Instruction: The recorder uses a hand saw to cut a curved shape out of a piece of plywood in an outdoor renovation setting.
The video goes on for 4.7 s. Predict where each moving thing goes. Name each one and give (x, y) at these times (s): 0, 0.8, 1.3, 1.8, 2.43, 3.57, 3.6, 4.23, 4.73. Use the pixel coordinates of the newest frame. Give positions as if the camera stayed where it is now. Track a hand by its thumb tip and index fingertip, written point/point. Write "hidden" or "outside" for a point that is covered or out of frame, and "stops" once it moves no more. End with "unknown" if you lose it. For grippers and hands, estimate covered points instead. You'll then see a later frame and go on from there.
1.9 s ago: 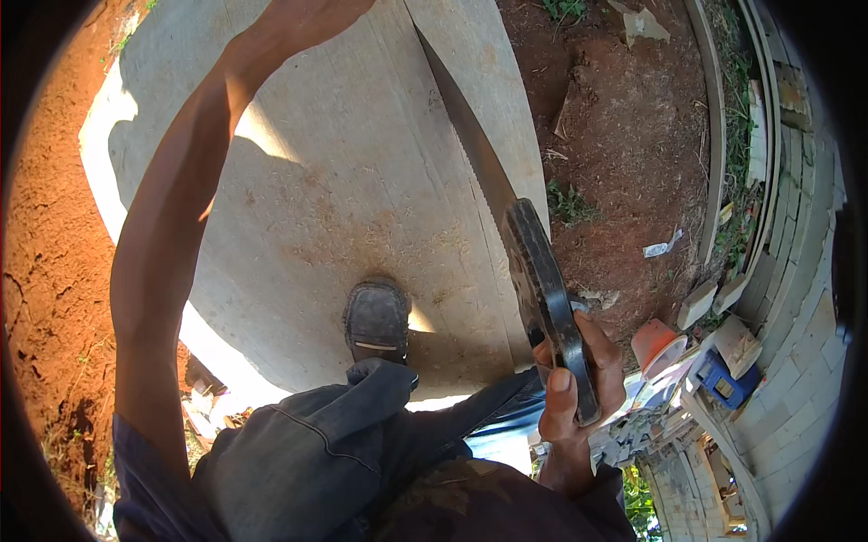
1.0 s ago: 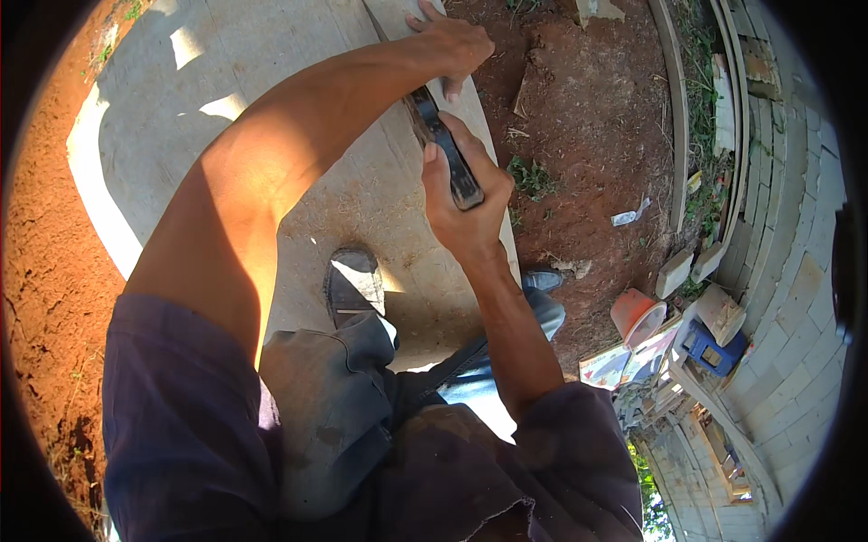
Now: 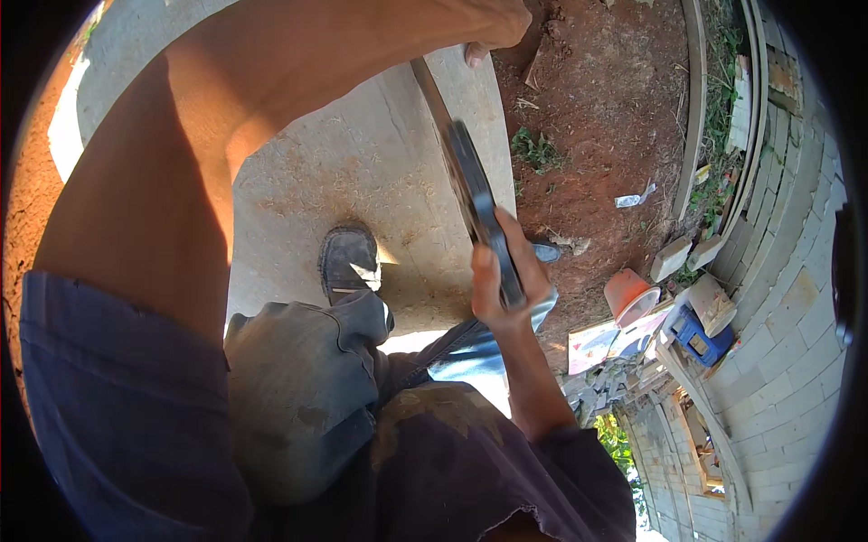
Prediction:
hand saw with black handle: (454, 135) (478, 179) (474, 166) (486, 156) (488, 253) (481, 261) (474, 233) (426, 85) (452, 128)
long narrow plywood strip: (484, 129) (491, 136) (493, 147) (511, 154) (483, 144) (477, 157) (482, 155) (470, 135) (469, 155)
left hand: (462, 56)/(464, 28) (472, 62)/(490, 37) (470, 60)/(485, 28) (497, 75)/(506, 43) (471, 54)/(476, 27) (456, 50)/(470, 17) (459, 51)/(474, 17) (458, 52)/(482, 14) (457, 54)/(475, 19)
right hand: (485, 245)/(500, 210) (499, 290)/(516, 253) (496, 271)/(513, 238) (500, 254)/(515, 226) (516, 356)/(525, 326) (503, 343)/(512, 316) (501, 339)/(511, 311) (448, 195)/(467, 157) (479, 236)/(497, 206)

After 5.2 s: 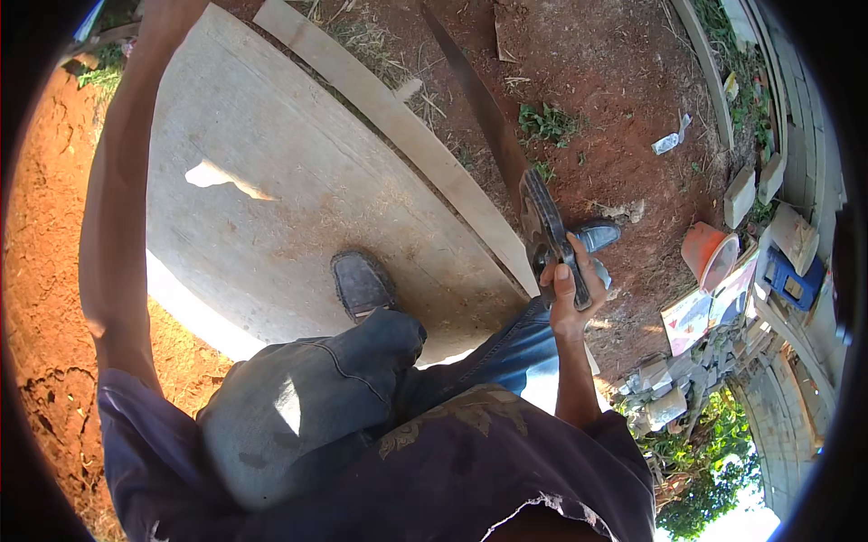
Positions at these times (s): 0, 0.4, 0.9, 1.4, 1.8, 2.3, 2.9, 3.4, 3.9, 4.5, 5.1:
hand saw with black handle: (509, 152) (295, 131) (218, 186) stops
long narrow plywood strip: (414, 142) (414, 142) (414, 142) (414, 142) (414, 142) (414, 142) (404, 92) (417, 75) outside (417, 126) (417, 126)
small pale wood scrap: (407, 89) (407, 89) (407, 89) (407, 89) (408, 96) (404, 112) (376, 165) stops
right hand: (562, 265)/(567, 237) (367, 262)/(356, 223) (460, 114)/(470, 91) (414, 116)/(428, 112) (396, 119)/(416, 114) (394, 124)/(405, 132) (412, 155)/(417, 138) (446, 130)/(454, 139) (457, 6)/(463, 4) (612, 96)/(611, 97) (584, 197)/(585, 198)

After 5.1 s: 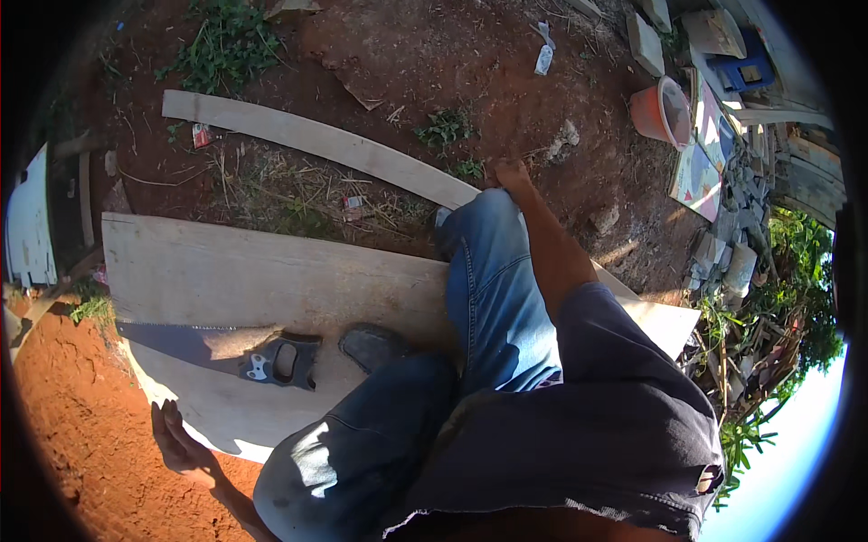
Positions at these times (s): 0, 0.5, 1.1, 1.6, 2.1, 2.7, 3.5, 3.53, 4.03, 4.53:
long narrow plywood strip: (414, 176) (401, 209) (400, 205) (417, 116) (294, 53) outside hidden hidden hidden hidden
left hand: (164, 423)/(156, 409) (226, 470)/(218, 466) (208, 443)/(204, 439) (124, 406)/(114, 398) (68, 394)/(58, 383) (55, 385)/(58, 373) (347, 7)/(334, 29) (352, 3)/(338, 24) unknown
right hand: (483, 174)/(486, 173) (450, 223)/(449, 209) (435, 220)/(435, 217) (489, 135)/(489, 119) (418, 78)/(428, 59) outside unknown

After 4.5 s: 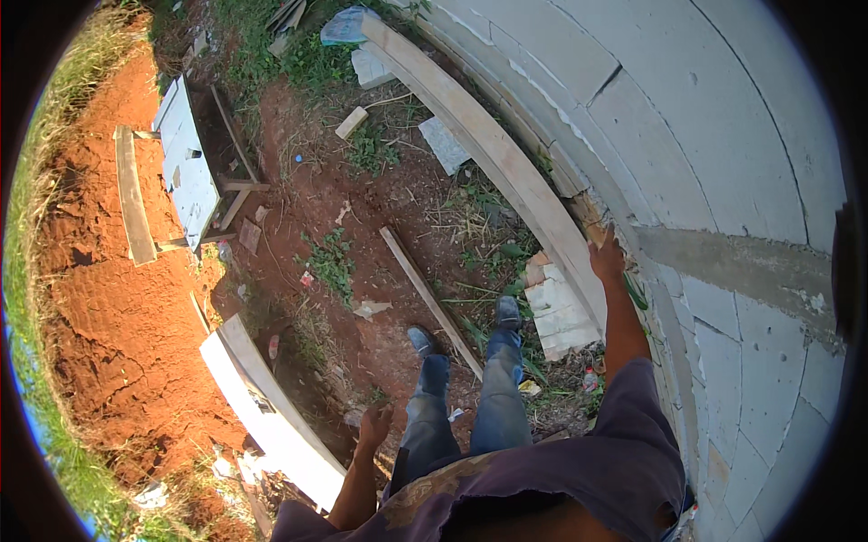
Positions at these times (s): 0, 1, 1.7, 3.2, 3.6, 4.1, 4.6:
long narrow plywood strip: (522, 183) (573, 387) stops
left hand: (390, 407)/(386, 400) (424, 431)/(432, 430) (337, 459)/(345, 455) (344, 448)/(355, 442) (332, 430)/(343, 426) (308, 395)/(320, 394) (308, 411)/(324, 402)
right hand: (595, 242)/(613, 230) (576, 238)/(577, 234) (337, 359)/(336, 349) (261, 352)/(266, 343) (249, 343)/(255, 338) (236, 291)/(240, 285) (233, 278)/(228, 271)

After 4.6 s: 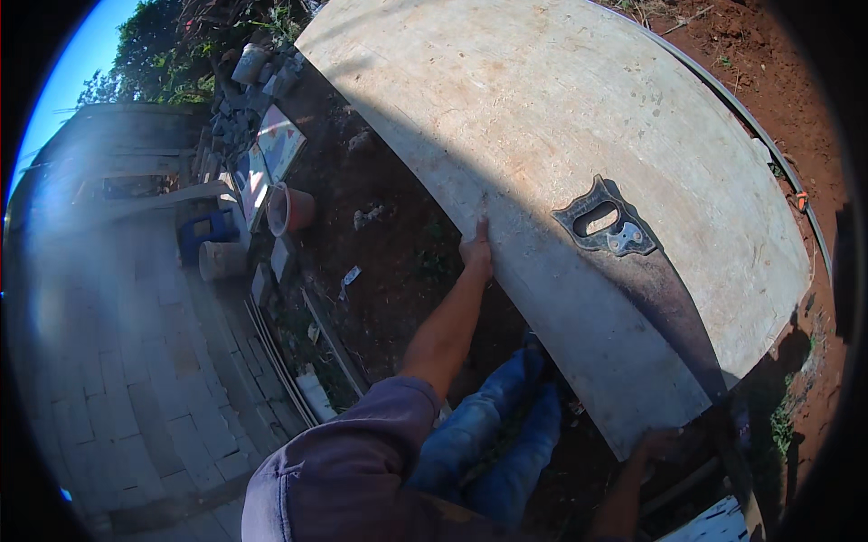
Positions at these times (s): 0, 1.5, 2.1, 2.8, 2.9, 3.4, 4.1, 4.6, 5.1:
large plywood sheet: (583, 176) (628, 279) (650, 216) (636, 250) (633, 239) (589, 211) (569, 187) (598, 200) (598, 192)
left hand: (487, 215)/(476, 234) (462, 236)/(458, 249) (380, 148)/(373, 135) (401, 203)/(402, 224) (431, 205)/(420, 230) (428, 221)/(446, 215) (421, 223)/(438, 216) (405, 226)/(422, 215) (415, 228)/(432, 218)
right hand: (672, 429)/(682, 437) (675, 437)/(663, 436) (677, 401)/(661, 401) (688, 418)/(674, 421) (688, 440)/(677, 437) (689, 443)/(681, 445) (684, 441)/(672, 443) stops

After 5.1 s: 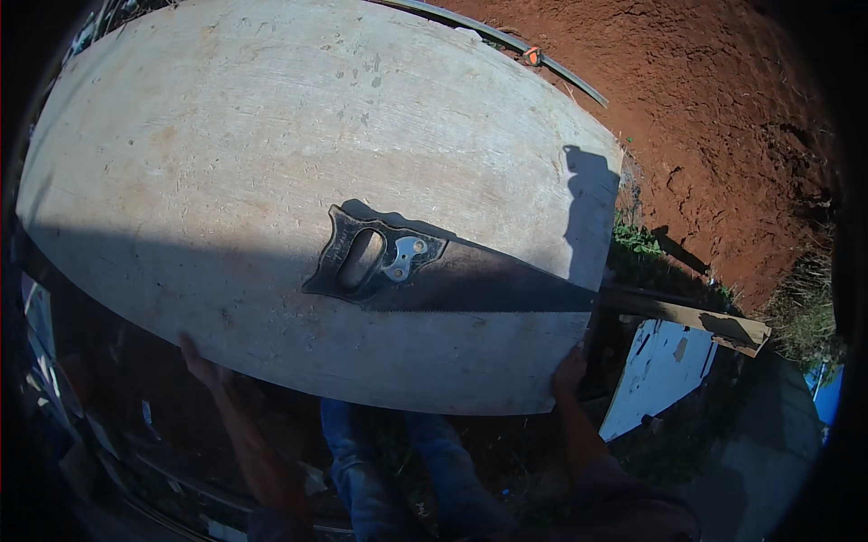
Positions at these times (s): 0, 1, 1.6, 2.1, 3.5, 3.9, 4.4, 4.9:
clear plastic cup of coffee: (652, 424) (652, 424) (652, 424) (652, 424) (647, 415) (688, 423) (795, 435) hidden
left hand: (181, 337)/(191, 313) (359, 479)/(356, 457) (335, 433)/(311, 401) (332, 375)/(352, 360) (583, 484)/(567, 471) (596, 463)/(584, 454) outside/(571, 531) outside
right hand: (578, 342)/(567, 347) (344, 450)/(339, 425) (588, 443)/(579, 441) (537, 473)/(531, 467) (628, 407)/(640, 405) (671, 412)/(680, 409) (789, 413)/(803, 396) unknown

